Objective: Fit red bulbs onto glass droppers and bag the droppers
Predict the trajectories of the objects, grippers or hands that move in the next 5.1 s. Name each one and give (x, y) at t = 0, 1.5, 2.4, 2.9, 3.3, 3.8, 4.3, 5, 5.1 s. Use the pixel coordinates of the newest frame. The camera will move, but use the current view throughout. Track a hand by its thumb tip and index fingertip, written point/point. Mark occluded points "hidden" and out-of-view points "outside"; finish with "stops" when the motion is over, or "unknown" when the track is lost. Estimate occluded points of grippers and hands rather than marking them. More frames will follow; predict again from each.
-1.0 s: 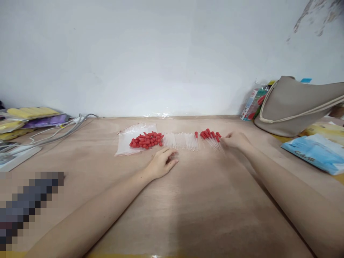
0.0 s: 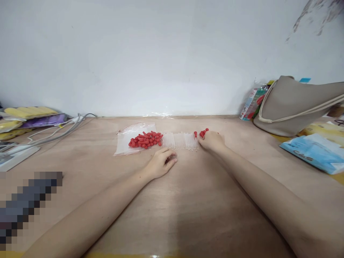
red rubber bulb: hidden (171, 153) (174, 159) (173, 162) (173, 159) (213, 128) hidden hidden hidden
clear glass dropper tube: hidden (183, 151) (183, 157) (182, 160) (181, 159) (218, 135) hidden hidden hidden
left hand: (176, 160)/(177, 158) (175, 156)/(176, 154) (177, 161)/(178, 162) (177, 163)/(178, 162) (178, 162)/(178, 159) (176, 160)/(175, 155) (176, 161)/(175, 157) (175, 159)/(174, 157) (171, 154)/(170, 153)
right hand: (198, 135)/(202, 142) (191, 154)/(187, 153) (188, 157)/(185, 159) (186, 160)/(189, 165) (185, 158)/(187, 163) (216, 134)/(218, 137) (205, 138)/(208, 143) (197, 135)/(202, 140) (198, 136)/(202, 141)

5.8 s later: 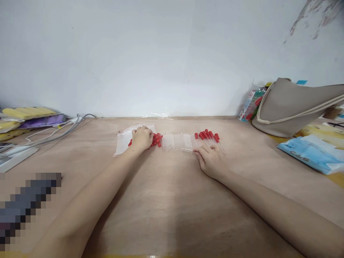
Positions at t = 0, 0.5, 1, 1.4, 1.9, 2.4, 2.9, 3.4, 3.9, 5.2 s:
red rubber bulb: hidden (166, 145) (174, 152) (173, 155) (174, 161) (174, 164) (182, 150) (216, 135) hidden hidden
clear glass dropper tube: (189, 150) (189, 150) (185, 153) (184, 156) (185, 160) (183, 163) (192, 154) (220, 142) hidden hidden
left hand: (152, 133)/(153, 138) (164, 145)/(166, 145) (173, 154)/(176, 153) (176, 158)/(178, 158) (178, 163)/(179, 163) (179, 166)/(180, 164) (176, 161)/(178, 150) (175, 161)/(177, 154) (175, 161)/(177, 156) (150, 142)/(149, 143)
right hand: (198, 153)/(194, 152) (197, 153)/(194, 153) (191, 156)/(187, 154) (190, 157)/(186, 157) (190, 160)/(187, 161) (186, 162)/(188, 168) (195, 152)/(199, 159) (216, 139)/(221, 144) (200, 138)/(206, 144) (196, 155)/(192, 151)

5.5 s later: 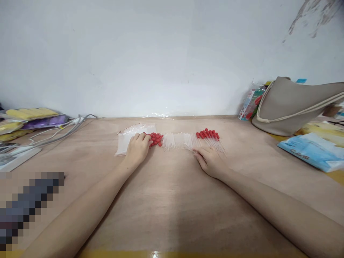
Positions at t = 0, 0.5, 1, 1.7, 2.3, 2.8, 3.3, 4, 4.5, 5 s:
red rubber bulb: hidden (173, 152) (174, 152) (176, 160) (175, 163) (184, 146) (213, 132) hidden hidden hidden
clear glass dropper tube: (191, 149) (189, 149) (186, 151) (186, 159) (184, 163) (194, 151) hidden hidden hidden hidden
left hand: (151, 140)/(150, 140) (173, 154)/(175, 153) (175, 156)/(172, 152) (179, 162)/(181, 163) (180, 165)/(182, 164) (176, 161)/(178, 149) (176, 161)/(177, 158) (176, 161)/(177, 160) (169, 152)/(169, 152) (141, 135)/(142, 136)
right hand: (196, 154)/(192, 152) (197, 154)/(190, 150) (194, 155)/(189, 154) (192, 159)/(187, 160) (189, 162)/(190, 167) (198, 151)/(196, 155) (210, 136)/(213, 140) (199, 140)/(201, 143) (198, 140)/(198, 142) (195, 151)/(191, 148)

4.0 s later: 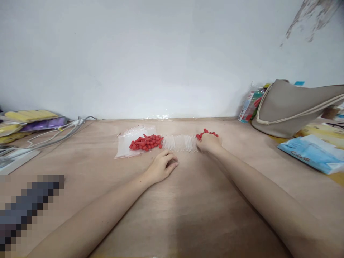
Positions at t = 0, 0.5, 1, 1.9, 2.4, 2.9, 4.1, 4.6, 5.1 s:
red rubber bulb: hidden hidden hidden (164, 152) (172, 159) (174, 156) (177, 160) (176, 161) (175, 164)
clear glass dropper tube: hidden (195, 144) (191, 149) (190, 150) (189, 152) (185, 157) (185, 159) (186, 159) (185, 163)
left hand: (177, 164)/(178, 162) (170, 154)/(170, 154) (141, 137)/(142, 138) (161, 150)/(165, 155) (175, 161)/(177, 158) (176, 157)/(176, 158) (178, 160)/(180, 164) (179, 163)/(181, 164) (180, 166)/(181, 165)
right hand: (200, 142)/(201, 145) (198, 142)/(199, 144) (196, 153)/(192, 150) (198, 154)/(195, 155) (197, 154)/(194, 156) (193, 159)/(192, 161) (192, 158)/(190, 160) (192, 159)/(190, 161) (190, 161)/(193, 166)

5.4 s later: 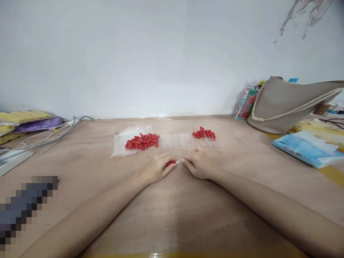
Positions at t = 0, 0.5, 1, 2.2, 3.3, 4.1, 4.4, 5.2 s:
red rubber bulb: (171, 163) (172, 159) (202, 130) hidden hidden hidden hidden hidden
red rubber bulb: hidden hidden hidden hidden (158, 138) (166, 155) (167, 158) (171, 158)
clear glass dropper tube: hidden hidden hidden (191, 142) (187, 148) (187, 149) (185, 152) (181, 159)
left hand: (175, 164)/(176, 163) (173, 161)/(175, 157) (171, 159)/(172, 157) (168, 157)/(169, 157) (154, 141)/(153, 141) (161, 156)/(162, 155) (170, 159)/(171, 159) (174, 160)/(176, 160)
right hand: (182, 161)/(188, 168) (184, 161)/(189, 167) (201, 136)/(204, 139) (194, 137)/(196, 141) (192, 152)/(194, 154) (193, 153)/(191, 153) (192, 155)/(189, 156) (187, 160)/(184, 161)

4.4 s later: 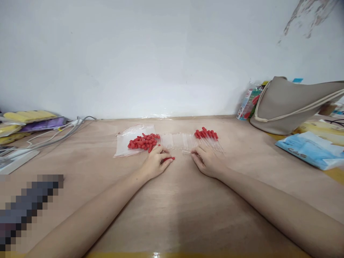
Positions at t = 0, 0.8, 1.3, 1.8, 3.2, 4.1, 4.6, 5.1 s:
red rubber bulb: (170, 158) (174, 158) (174, 162) (173, 164) (210, 133) hidden hidden hidden
clear glass dropper tube: (188, 152) (184, 159) (184, 162) (182, 163) hidden hidden hidden hidden
clear glass dropper tube: hidden hidden hidden hidden hidden (192, 142) (187, 149) (182, 156)
left hand: (172, 159)/(174, 159) (176, 160)/(179, 160) (178, 164)/(180, 164) (179, 166)/(179, 165) (174, 161)/(175, 155) (149, 149)/(149, 148) (169, 160)/(173, 159) (175, 158)/(175, 158)
right hand: (194, 155)/(192, 156) (190, 161)/(187, 162) (189, 162)/(187, 164) (186, 163)/(188, 167) (202, 138)/(208, 142) (197, 141)/(198, 141) (194, 153)/(189, 150) (188, 160)/(185, 160)

